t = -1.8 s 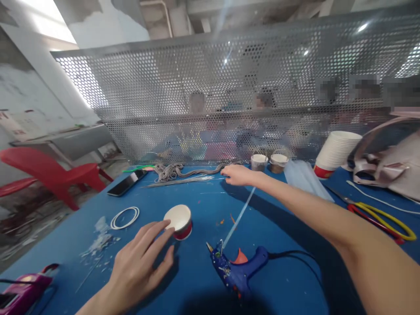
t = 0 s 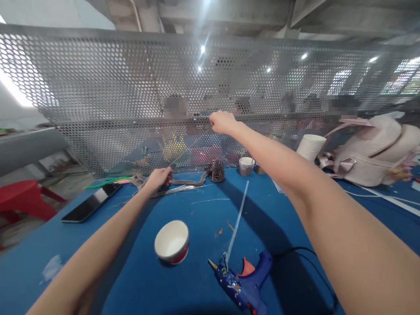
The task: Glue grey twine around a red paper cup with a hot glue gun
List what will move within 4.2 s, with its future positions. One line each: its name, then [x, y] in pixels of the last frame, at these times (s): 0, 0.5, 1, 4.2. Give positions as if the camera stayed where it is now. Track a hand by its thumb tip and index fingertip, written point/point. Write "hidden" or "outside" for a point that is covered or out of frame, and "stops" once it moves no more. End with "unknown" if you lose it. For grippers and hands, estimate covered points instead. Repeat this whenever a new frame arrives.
length of grey twine: [190, 147] [194, 137] [184, 154] [274, 193]
bundle of grey twine: [190, 181] [196, 175] [188, 177] [179, 183]
right hand: [213, 128]/[207, 124] [238, 124]/[234, 126] [198, 131]/[198, 134] [346, 87]/[331, 105]

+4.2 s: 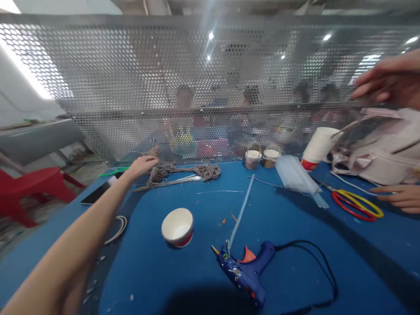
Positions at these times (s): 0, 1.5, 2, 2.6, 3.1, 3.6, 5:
red paper cup: [178, 227] [178, 227] [178, 227] [178, 227] [178, 227] [178, 227] [186, 234]
length of grey twine: [279, 186] [309, 240] [276, 201] [255, 230] [240, 211] [234, 210] [265, 192]
left hand: [158, 161]/[159, 162] [155, 154]/[133, 193] unknown
right hand: [371, 72]/[352, 92] [411, 114]/outside [355, 116]/[378, 122] [212, 182]/[195, 174] [223, 182]/[218, 183] [233, 189]/[227, 190] [196, 223]/[190, 227]

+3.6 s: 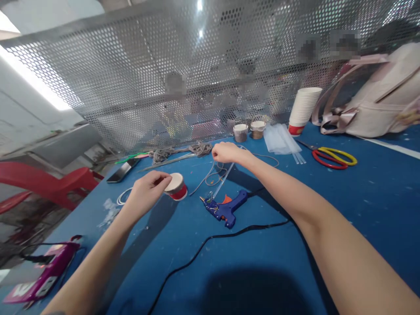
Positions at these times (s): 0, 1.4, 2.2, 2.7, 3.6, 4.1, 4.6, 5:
red paper cup: [176, 186] [178, 191] [178, 198] [179, 199] [178, 200] [177, 199] stops
length of grey twine: [217, 173] [238, 154] stops
left hand: [172, 179]/[173, 182] [171, 189]/[174, 185] [171, 192]/[174, 188] [170, 191]/[173, 191] [172, 191]/[172, 196] [169, 194]/[169, 197] [169, 196]/[168, 199] [173, 189]/[175, 195]
right hand: [217, 159]/[214, 161] [185, 183]/[180, 185] [177, 186]/[174, 191] [178, 187]/[174, 191] [178, 190]/[175, 194] [179, 187]/[178, 190] [181, 188]/[180, 189] [185, 182]/[182, 182]

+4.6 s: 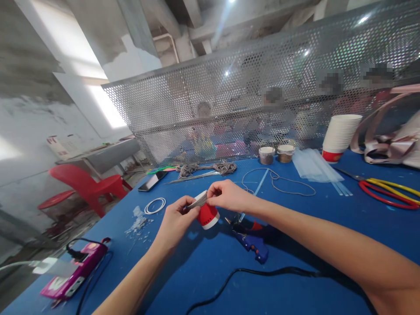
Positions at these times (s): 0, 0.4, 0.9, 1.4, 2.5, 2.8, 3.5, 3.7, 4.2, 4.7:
red paper cup: [207, 212] [209, 212] [210, 211] [204, 208] [197, 197] [196, 194] [203, 195] [209, 199] [216, 207] [216, 209]
blue hot glue gun: [251, 240] [251, 240] [251, 240] [251, 240] [251, 240] [249, 237] [249, 213] [246, 216] stops
left hand: [199, 209]/[198, 212] [204, 202]/[203, 209] [203, 208]/[205, 207] [199, 201]/[196, 196] [193, 195]/[193, 195] [189, 192]/[189, 192] [194, 198]/[194, 200] [201, 204]/[201, 207] [207, 209]/[207, 213] [208, 209]/[208, 215]
right hand: [210, 203]/[209, 203] [213, 197]/[211, 197] [213, 195]/[212, 195] [210, 193]/[211, 191] [201, 202]/[198, 200] [248, 214]/[239, 217] [246, 224]/[246, 224] [239, 226]/[246, 230] [239, 229]/[247, 233] [240, 227]/[251, 232]

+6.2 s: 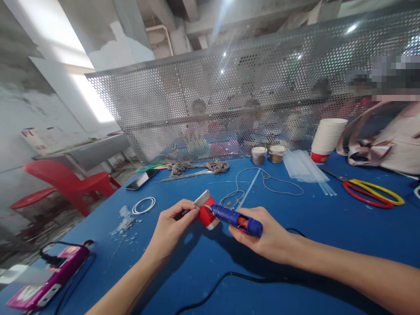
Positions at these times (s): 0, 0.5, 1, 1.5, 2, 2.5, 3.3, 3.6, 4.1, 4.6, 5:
red paper cup: [207, 211] [207, 210] [206, 209] [206, 207] [206, 209] [206, 209] [198, 200] [202, 199] [192, 193] [199, 201] [207, 213]
blue hot glue gun: [236, 220] [236, 220] [238, 211] [239, 209] [240, 208] [234, 221] [229, 284] stops
left hand: [198, 210]/[198, 216] [198, 210]/[197, 215] [195, 209]/[194, 216] [195, 211]/[195, 217] [194, 211]/[193, 217] [196, 211]/[195, 217] [189, 199]/[190, 204] [193, 202]/[196, 205] [191, 203]/[193, 202] [194, 206]/[187, 198] [199, 208]/[201, 207]
right hand: [231, 230]/[240, 236] [231, 230]/[242, 236] [232, 223]/[244, 229] [233, 221]/[244, 227] [233, 219]/[245, 224] [229, 232]/[242, 236] outside/[235, 279] [226, 239]/[209, 232] [190, 211]/[191, 202] [208, 198]/[207, 202] [206, 203]/[207, 205]

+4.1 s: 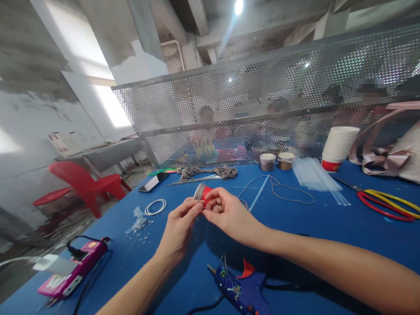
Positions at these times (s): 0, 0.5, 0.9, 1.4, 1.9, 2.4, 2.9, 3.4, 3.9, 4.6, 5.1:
red paper cup: [205, 196] [211, 204] [218, 216] [219, 221] [218, 222] [218, 223] [218, 223] [218, 224] [217, 227] [213, 226] [219, 234]
left hand: [204, 205]/[205, 204] [206, 208]/[199, 200] [210, 210]/[212, 210] [212, 212]/[211, 215] [214, 214]/[212, 217] [210, 215]/[207, 221] [212, 215]/[209, 223] [209, 220]/[209, 224] [207, 222]/[205, 226] [205, 219]/[204, 222] [213, 223]/[212, 227]
right hand: [203, 213]/[204, 204] [220, 201]/[218, 205] [217, 206]/[218, 208] [216, 209]/[217, 213] [215, 210]/[216, 214] [214, 213]/[215, 215] [215, 213]/[220, 215] [215, 212]/[219, 215] [215, 215]/[219, 218] [220, 203]/[218, 205] [214, 218]/[216, 219]

